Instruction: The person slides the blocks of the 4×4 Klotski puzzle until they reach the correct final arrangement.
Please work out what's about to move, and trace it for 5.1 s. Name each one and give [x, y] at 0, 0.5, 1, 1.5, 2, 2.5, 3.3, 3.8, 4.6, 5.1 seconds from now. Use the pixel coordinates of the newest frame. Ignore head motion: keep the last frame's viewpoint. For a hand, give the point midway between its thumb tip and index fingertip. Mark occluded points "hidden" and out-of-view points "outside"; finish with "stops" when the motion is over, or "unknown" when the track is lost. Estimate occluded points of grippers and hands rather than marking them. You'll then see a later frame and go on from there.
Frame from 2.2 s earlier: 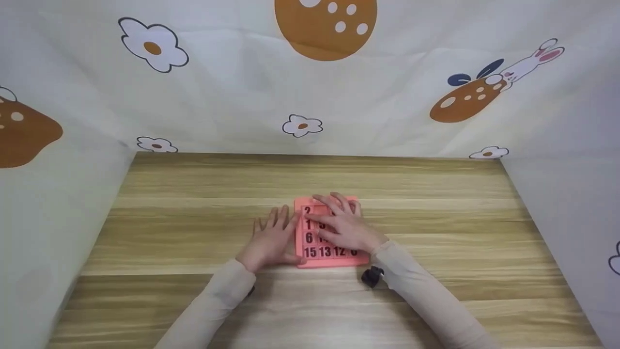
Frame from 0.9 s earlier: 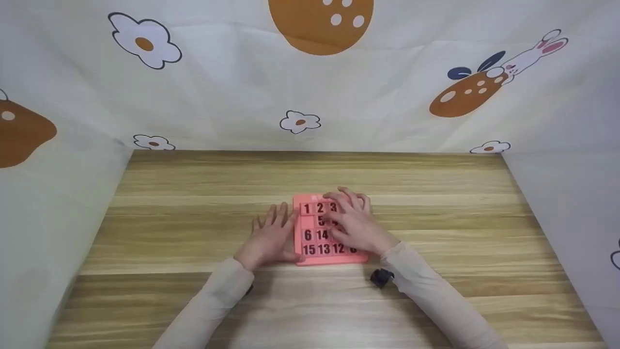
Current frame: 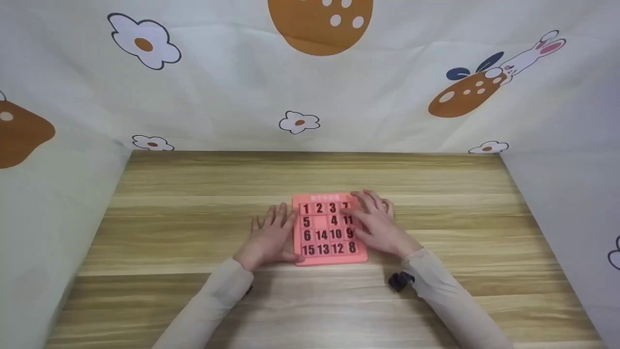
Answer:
pink number 1 tile: [306, 208] [306, 208] [306, 208] [306, 208] [306, 208] [305, 210] [307, 222] stops
pink number 3 tile: [332, 207] [332, 207] [332, 207] [332, 207] hidden hidden hidden [319, 209] stops
pink number 5 tile: [306, 222] [306, 222] [306, 222] [306, 222] [313, 221] [320, 222] stops
right hand: [342, 221] [351, 224] [353, 228] [339, 232] [312, 232] [306, 223] [318, 217] [326, 221] [345, 217] [355, 222]

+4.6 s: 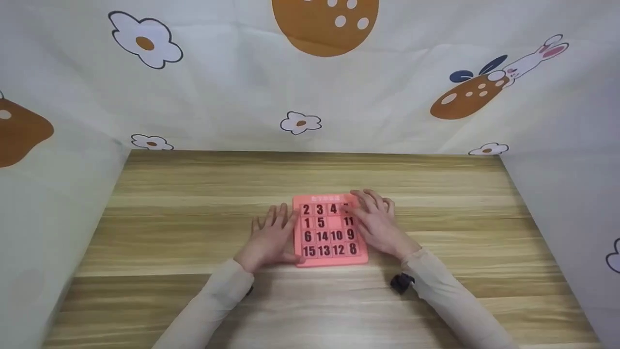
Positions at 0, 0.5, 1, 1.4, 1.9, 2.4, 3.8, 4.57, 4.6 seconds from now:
pink number 1 tile: [307, 223] [307, 223] [307, 223] [307, 223] [307, 223] [307, 223] [307, 217] [306, 210] [306, 210]
pink number 4 tile: [333, 208] [333, 208] [333, 208] [333, 208] [333, 209] hidden hidden [346, 208] [346, 208]
pink number 7 tile: [346, 207] [346, 207] [346, 207] [347, 209] [349, 222] stops
pink number 11 tile: [349, 221] [349, 221] [347, 222] [335, 222] stops
right hand: [345, 218] [355, 224] [353, 224] [348, 217] [342, 221] [336, 216] [311, 228] [337, 208] [337, 209]

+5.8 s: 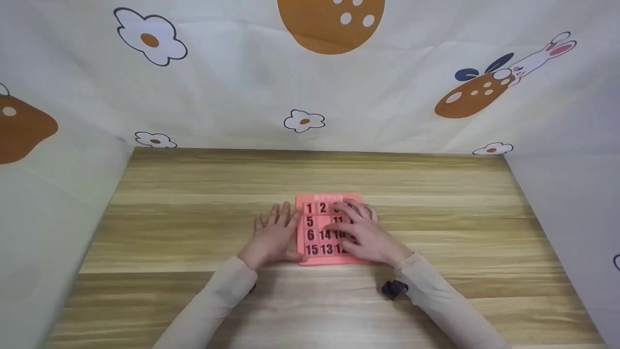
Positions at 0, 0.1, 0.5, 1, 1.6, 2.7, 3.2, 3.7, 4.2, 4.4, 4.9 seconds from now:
pink number 6 tile: [311, 236] [311, 236] [311, 236] [311, 236] [311, 236] [311, 236] [311, 236] [311, 236] [311, 236] [326, 234] [325, 235]
pink number 14 tile: [325, 235] [325, 235] [325, 235] [325, 235] [325, 232] [324, 221] stops
pink number 15 tile: [312, 250] [312, 250] [312, 250] [312, 250] [312, 250] [312, 250] [311, 235] [311, 235] [312, 250] stops
right hand: [329, 237] [331, 239] [338, 239] [342, 236] [331, 241] [326, 254] [324, 245] [320, 246] [324, 254] [330, 247] [325, 241]

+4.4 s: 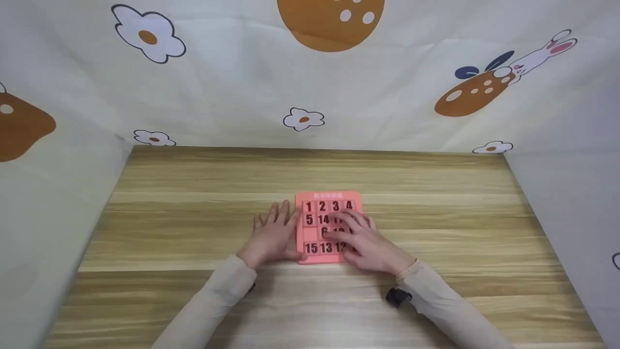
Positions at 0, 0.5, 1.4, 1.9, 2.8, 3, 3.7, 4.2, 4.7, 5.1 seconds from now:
pink number 6 tile: [325, 233] [324, 233] [310, 233] stops
pink number 10 tile: [338, 232] [338, 232] [338, 232] [338, 232] [338, 232] [338, 233] [338, 233] [338, 233] [325, 233] [324, 233]
right hand: [329, 246] [325, 239] [319, 243] [337, 233] [340, 239] [340, 242] [332, 233] [338, 234] [335, 243] [341, 230]

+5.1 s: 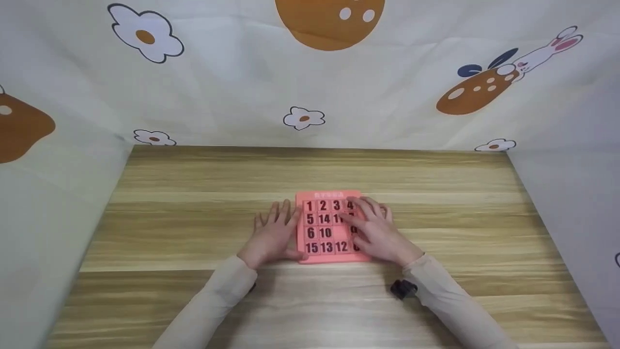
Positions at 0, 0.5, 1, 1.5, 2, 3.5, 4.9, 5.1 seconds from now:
pink number 6 tile: [311, 234] [311, 234] [311, 234] [311, 234] [311, 233] [325, 233] [326, 231] [324, 219]
pink number 10 tile: [325, 233] [325, 233] [325, 233] [334, 232] stops
pink number 14 tile: [324, 219] [324, 219] [324, 219] [324, 219] [324, 219] [315, 219] [310, 220] [310, 220]
right hand: [342, 229] [343, 238] [340, 237] [339, 241] [323, 244] [322, 234] [330, 239] [330, 233]

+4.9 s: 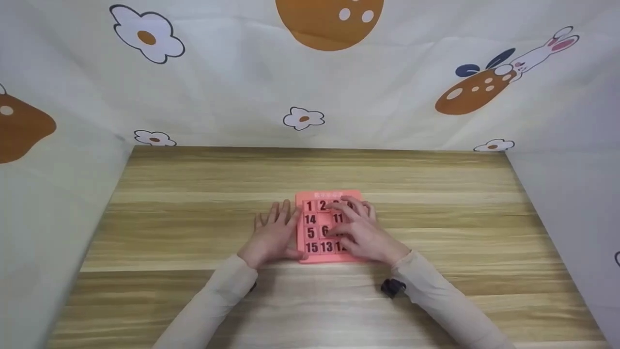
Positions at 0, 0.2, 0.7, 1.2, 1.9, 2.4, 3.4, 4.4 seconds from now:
pink number 6 tile: [325, 231] [324, 218] [324, 218] [324, 218] [324, 218] [324, 218] [324, 220] [325, 233]
pink number 14 tile: [310, 219] [310, 219] [310, 219] [310, 219] [310, 219] [310, 219] [310, 219] [323, 220]
right hand: [330, 238] [330, 233] [321, 242] [328, 236] [345, 236] [321, 233] [326, 236] [317, 240]

